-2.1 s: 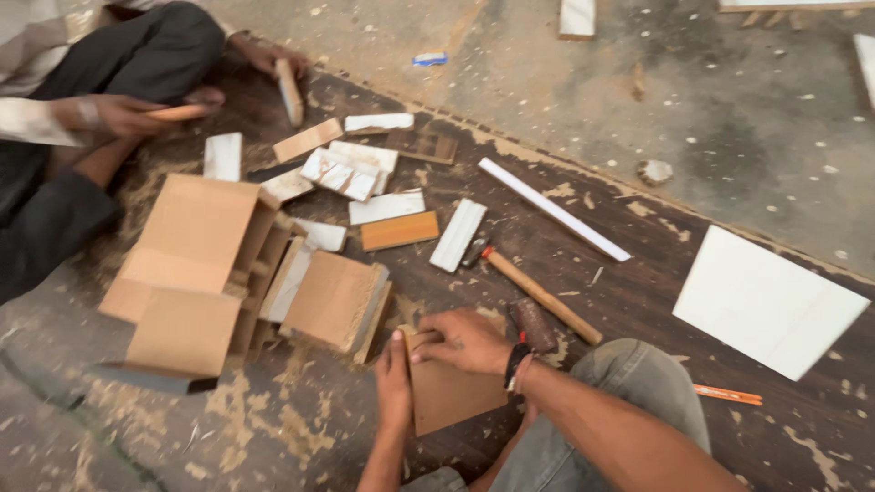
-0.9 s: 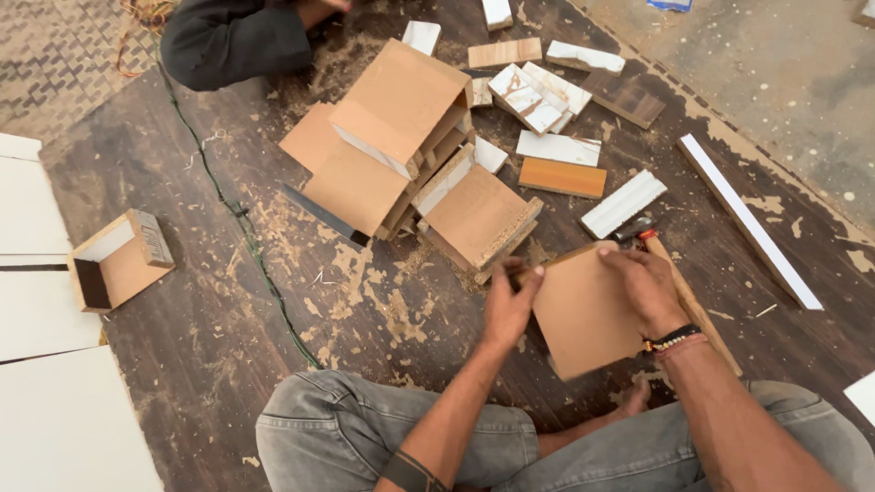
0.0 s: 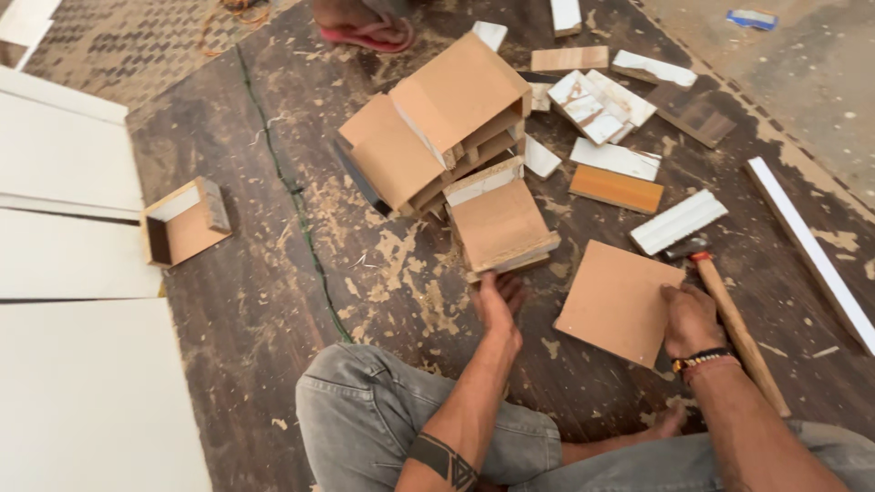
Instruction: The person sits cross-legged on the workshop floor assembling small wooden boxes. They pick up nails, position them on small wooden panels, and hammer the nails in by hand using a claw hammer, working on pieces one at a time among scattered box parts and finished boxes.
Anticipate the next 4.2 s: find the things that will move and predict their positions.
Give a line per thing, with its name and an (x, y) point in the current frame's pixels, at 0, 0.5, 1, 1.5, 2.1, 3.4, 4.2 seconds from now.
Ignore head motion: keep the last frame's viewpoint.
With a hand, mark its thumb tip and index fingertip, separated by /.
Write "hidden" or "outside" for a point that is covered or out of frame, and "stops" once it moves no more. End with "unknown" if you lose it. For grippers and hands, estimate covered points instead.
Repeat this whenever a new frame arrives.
square tan wooden box panel: (619, 302) (610, 295) (594, 302) (588, 297) (566, 290) (562, 279) (564, 280)
stack of partly assembled wooden boxes: (499, 221) (454, 205) stops
left hand: (489, 272)/(498, 269) (419, 254)/(434, 242) (551, 292)/(546, 289) (549, 271)/(545, 259) (599, 328)/(611, 285) (580, 329)/(591, 307) (592, 284)/(587, 288)
right hand: (664, 285)/(660, 283) (645, 283)/(637, 282) (636, 294)/(645, 289) (650, 330)/(650, 292) (608, 327)/(627, 345) (622, 302)/(622, 295) (622, 307)/(620, 296)

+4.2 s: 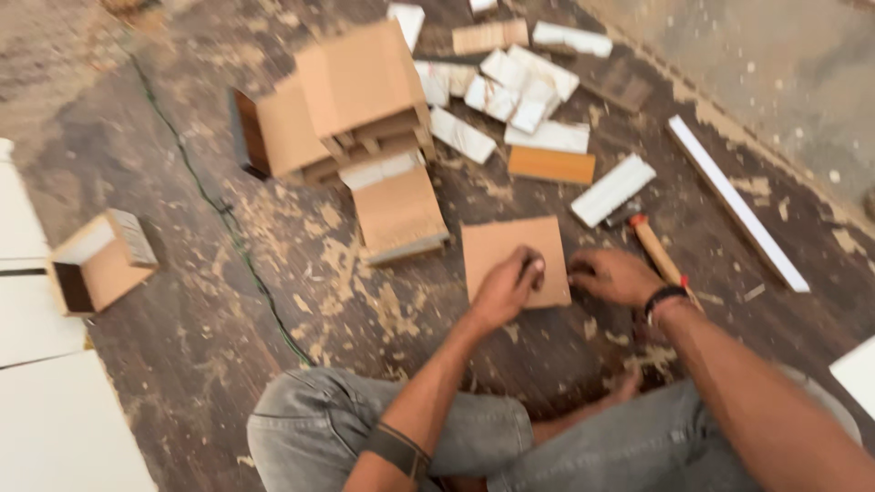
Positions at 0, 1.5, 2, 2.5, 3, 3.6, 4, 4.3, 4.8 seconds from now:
claw hammer with wooden handle and red collar: (658, 254) (610, 212) (608, 246) (621, 242) (624, 252) (591, 262) (579, 263) (614, 253) (572, 262)
left hand: (542, 263)/(538, 266) (535, 305)/(548, 290) (539, 306)/(550, 276) stops
right hand: (574, 279)/(571, 268) (600, 227)/(610, 221) (598, 261)/(613, 258) (596, 256)/(608, 251) (597, 268)/(605, 260) (592, 289)/(600, 279) (581, 291)/(589, 277) (596, 269)/(595, 260) (576, 282)/(583, 265)

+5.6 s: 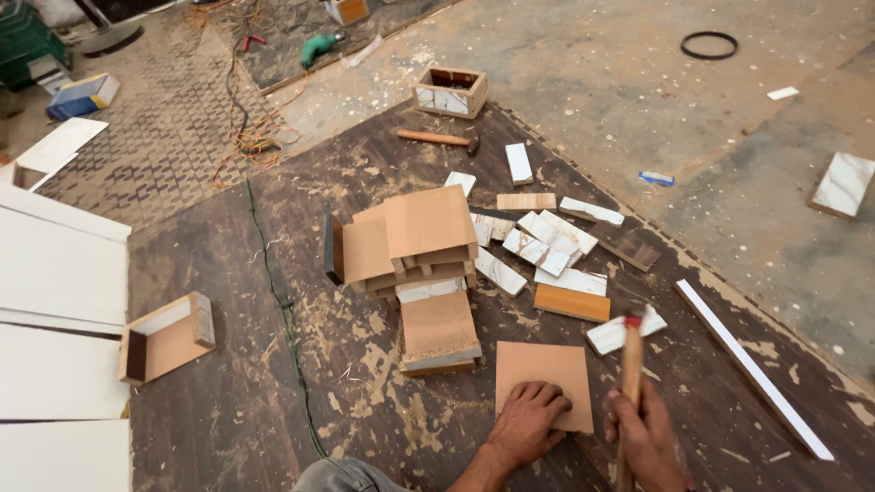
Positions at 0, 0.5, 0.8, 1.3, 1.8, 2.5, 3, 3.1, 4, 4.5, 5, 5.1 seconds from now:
claw hammer with wooden handle and red collar: (630, 390) (605, 404) (618, 401) (614, 405) (617, 415) (615, 404) (612, 401) (608, 405) (597, 423) (599, 405) (600, 405) (610, 394)
right hand: (610, 398)/(608, 394) (596, 410)/(593, 414) (603, 400)/(597, 407) (600, 404)/(601, 419) (605, 411)/(600, 420) (596, 424)/(598, 429) (591, 429)/(594, 427) (586, 431)/(587, 428) (586, 435)/(584, 433) (583, 430)/(585, 410) (586, 430)/(590, 408) (591, 426)/(599, 403)

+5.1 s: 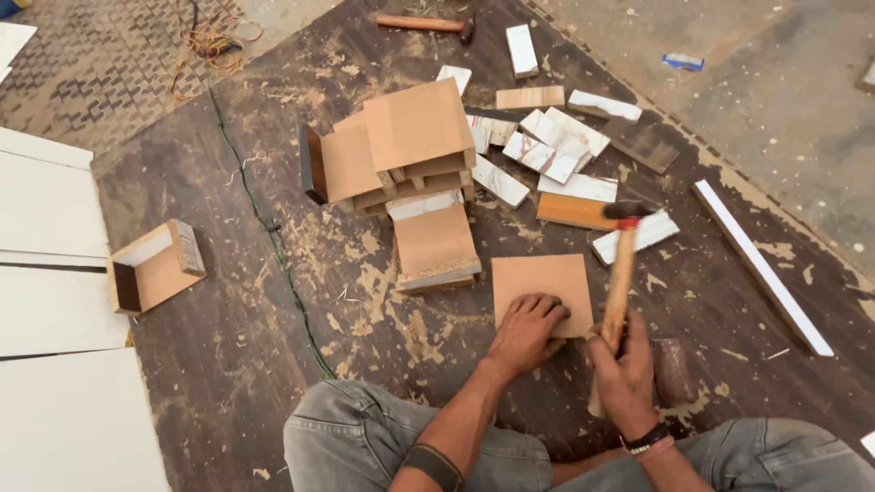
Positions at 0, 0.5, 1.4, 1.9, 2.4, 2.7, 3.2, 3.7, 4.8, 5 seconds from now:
claw hammer with wooden handle and red collar: (615, 303) (605, 343) (596, 343) (599, 342) (604, 334) (598, 343) (602, 344) (596, 343) (605, 330) (605, 330)
left hand: (558, 343)/(565, 314) (558, 341)/(565, 312) (558, 341)/(564, 312) (559, 342)/(565, 312) (559, 342)/(565, 312) (556, 343)/(564, 314) (557, 342)/(563, 312) (557, 342)/(562, 312) outside (669, 10)/outside
right hand: (594, 335)/(603, 312) (590, 337)/(589, 328) (579, 339)/(578, 328) (586, 338)/(581, 321) (589, 336)/(586, 315) (583, 341)/(579, 328) (589, 339)/(584, 325) (581, 341)/(578, 329) (594, 320)/(591, 310) (593, 322)/(591, 312)

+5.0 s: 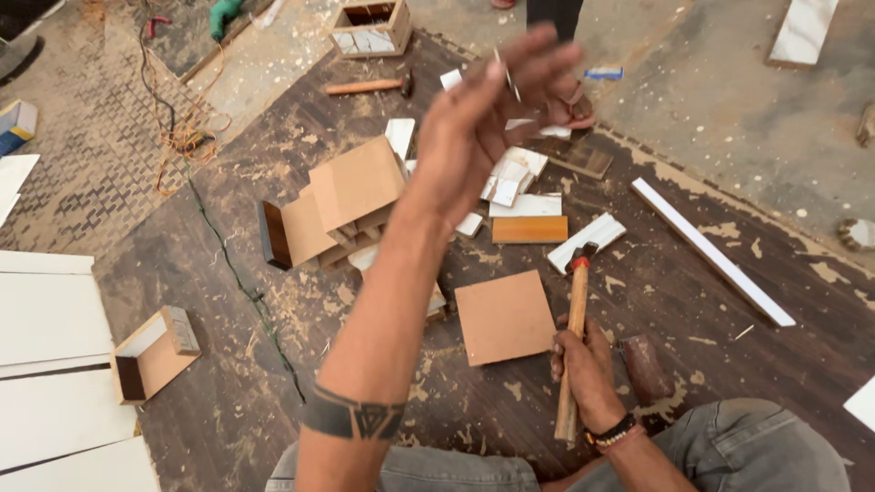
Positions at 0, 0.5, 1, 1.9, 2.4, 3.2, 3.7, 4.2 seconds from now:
claw hammer with wooden handle and red collar: (574, 339) (601, 351) (606, 376) (595, 366) (583, 331) (587, 320) (595, 323) (599, 329)
small metal nail: (509, 78) (522, 273) (537, 289) (538, 278) (543, 279) stops
left hand: (498, 65)/(542, 38) (517, 276)/(532, 264) (536, 289)/(532, 281) (537, 282)/(537, 274) stops
right hand: (560, 332)/(559, 323) (585, 350)/(582, 337) (593, 367)/(587, 355) (579, 364)/(574, 346) (577, 346)/(587, 322) (580, 342)/(593, 310) (580, 345)/(596, 317) (596, 335)/(595, 319)

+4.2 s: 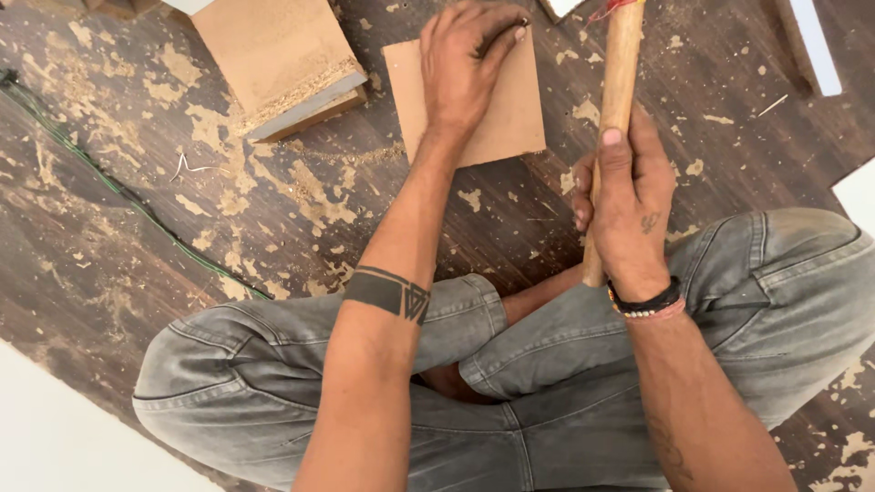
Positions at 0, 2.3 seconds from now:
left hand: (518, 30)/(517, 16) (526, 40)/(512, 41)
right hand: (613, 129)/(603, 98) (591, 143)/(615, 95)

